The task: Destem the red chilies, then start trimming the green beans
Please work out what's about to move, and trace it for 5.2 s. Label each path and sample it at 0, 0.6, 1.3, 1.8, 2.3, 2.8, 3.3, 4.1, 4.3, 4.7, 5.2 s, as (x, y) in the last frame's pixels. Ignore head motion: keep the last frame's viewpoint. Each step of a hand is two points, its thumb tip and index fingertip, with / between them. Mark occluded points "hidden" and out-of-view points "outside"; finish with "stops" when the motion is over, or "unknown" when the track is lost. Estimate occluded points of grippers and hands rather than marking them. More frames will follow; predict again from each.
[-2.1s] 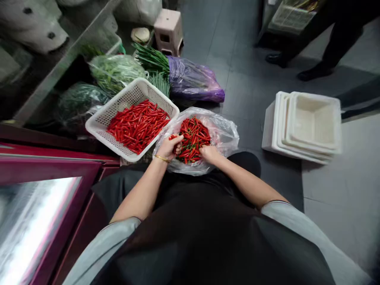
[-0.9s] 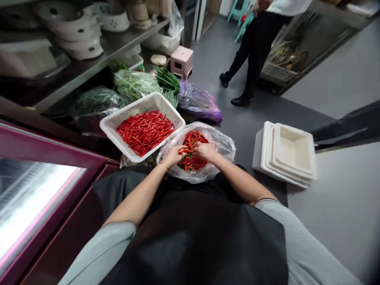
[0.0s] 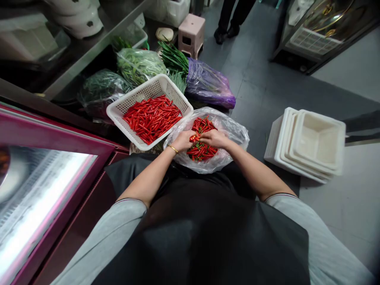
handful of red chilies: (194, 139) (193, 138) (199, 143) (197, 148) (177, 144) (186, 135) (192, 131) (198, 140) (198, 140) (193, 136) (186, 139)
left hand: (195, 142)/(196, 139) (199, 143)/(195, 141) (208, 151)/(201, 149) (206, 153)/(203, 148) (187, 146)/(184, 143) (195, 140)/(191, 137) (201, 135)/(195, 134) (206, 146)/(202, 141) (205, 149)/(200, 144) (198, 140)/(195, 139) (197, 141)/(194, 140)
right hand: (201, 139)/(200, 141) (201, 139)/(203, 138) (203, 131)/(204, 136) (202, 148)/(208, 153) (198, 156)/(196, 153) (208, 133)/(208, 135) (206, 136)/(209, 137) (207, 137)/(211, 140) (205, 144)/(208, 145) (204, 134)/(204, 138) (200, 144)/(199, 142)

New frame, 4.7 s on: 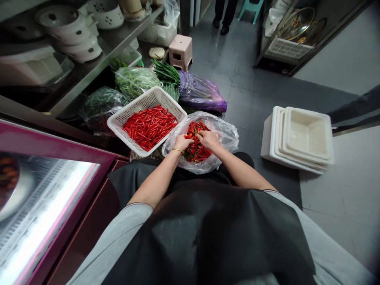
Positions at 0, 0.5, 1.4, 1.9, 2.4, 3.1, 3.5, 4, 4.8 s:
handful of red chilies: (188, 138) (182, 140) (163, 121) hidden hidden hidden hidden hidden hidden
handful of red chilies: hidden hidden hidden hidden (192, 148) (197, 152) (193, 151) (197, 151) (198, 154)
left hand: (193, 141)/(190, 140) (192, 141)/(189, 140) (168, 125)/(166, 118) (198, 144)/(199, 142) (196, 149)/(196, 150) (205, 158)/(200, 158) (199, 145)/(197, 149) (205, 154)/(199, 155) (206, 152)/(203, 155)
right hand: (198, 134)/(199, 138) (195, 144)/(194, 142) (208, 144)/(209, 144) (207, 140)/(208, 144) (202, 148)/(206, 146) (201, 151)/(203, 157) (207, 138)/(209, 138) (199, 144)/(204, 150) (206, 142)/(206, 146)

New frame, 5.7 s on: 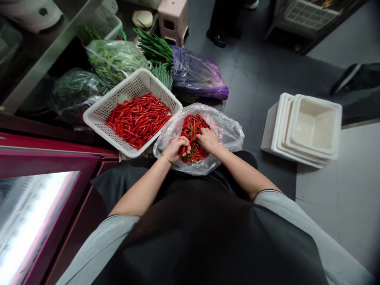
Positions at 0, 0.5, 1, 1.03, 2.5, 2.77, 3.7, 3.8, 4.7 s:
handful of red chilies: (182, 148) (188, 139) (180, 148) (181, 150) (194, 144) (192, 145) (176, 154) (179, 150) (136, 106)
left hand: (190, 145)/(190, 145) (199, 140)/(193, 144) (187, 147)/(187, 144) (189, 147)/(189, 145) (202, 150)/(196, 149) (201, 148)/(194, 151) (180, 149)/(181, 152) (186, 147)/(185, 149) (149, 105)/(139, 99)
right hand: (198, 138)/(199, 138) (199, 144)/(203, 151) (200, 143)/(206, 144) (201, 143)/(206, 144) (199, 138)/(204, 143) (202, 138)/(203, 138) (197, 135)/(200, 132) (199, 134)/(201, 134) (202, 133)/(203, 135)

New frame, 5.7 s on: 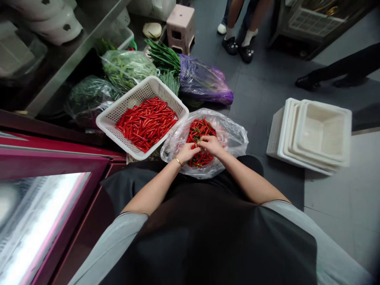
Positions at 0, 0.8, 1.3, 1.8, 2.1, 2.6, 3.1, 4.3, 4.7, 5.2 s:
handful of red chilies: hidden hidden hidden hidden (192, 137) (196, 146) (194, 151) (187, 149) (181, 144) (192, 145)
left hand: (203, 150)/(197, 150) (204, 148)/(195, 150) (155, 137)/(161, 136) (158, 135)/(160, 140) (196, 136)/(197, 134) (201, 138)/(200, 146) (204, 158)/(199, 157) (191, 140)/(190, 142) (190, 145)/(188, 142) (200, 140)/(199, 145)
right hand: (199, 142)/(199, 147) (197, 145)/(199, 147) (192, 143)/(193, 147) (202, 130)/(199, 128) (203, 136)/(200, 135) (200, 144)/(202, 144) (201, 154)/(204, 154) (193, 149)/(194, 155) (198, 153)/(203, 151) (203, 149)/(203, 151)

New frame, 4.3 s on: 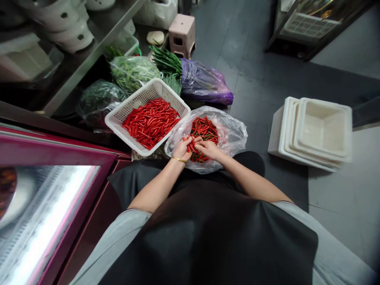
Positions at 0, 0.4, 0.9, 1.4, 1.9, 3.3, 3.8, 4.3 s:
handful of red chilies: (189, 144) (184, 138) (194, 141) (190, 144) (197, 152) (188, 138) (193, 144) hidden
left hand: (193, 135)/(192, 138) (192, 138)/(191, 136) (202, 135)/(200, 141) (195, 139)/(194, 141) (202, 156)/(200, 157) (196, 141)/(193, 145) (196, 148)/(197, 146) unknown
right hand: (195, 144)/(196, 150) (200, 148)/(205, 147) (204, 145)/(204, 147) (194, 125)/(197, 125) (201, 148)/(206, 151) (199, 148)/(205, 150) unknown

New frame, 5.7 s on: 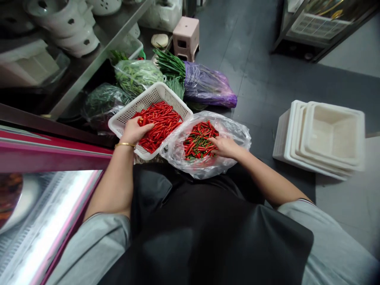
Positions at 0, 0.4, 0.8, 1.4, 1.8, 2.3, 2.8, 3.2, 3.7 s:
handful of red chilies: hidden hidden hidden hidden hidden (185, 144) (186, 147) (187, 148) (192, 156)
left hand: (156, 128)/(150, 127) (183, 136)/(184, 131) (191, 136)/(196, 138) (190, 146)/(193, 143) (190, 146)/(194, 143) (187, 144)/(187, 147) (186, 147)/(187, 150) (193, 146)/(191, 151) (202, 160)/(199, 162)
right hand: (210, 145)/(208, 142) (197, 140)/(198, 141) (205, 141)/(201, 145) (206, 137)/(207, 137) (198, 145)/(199, 146) (193, 138)/(192, 131) (210, 143)/(208, 142) (195, 149)/(196, 147) (201, 148)/(203, 161)

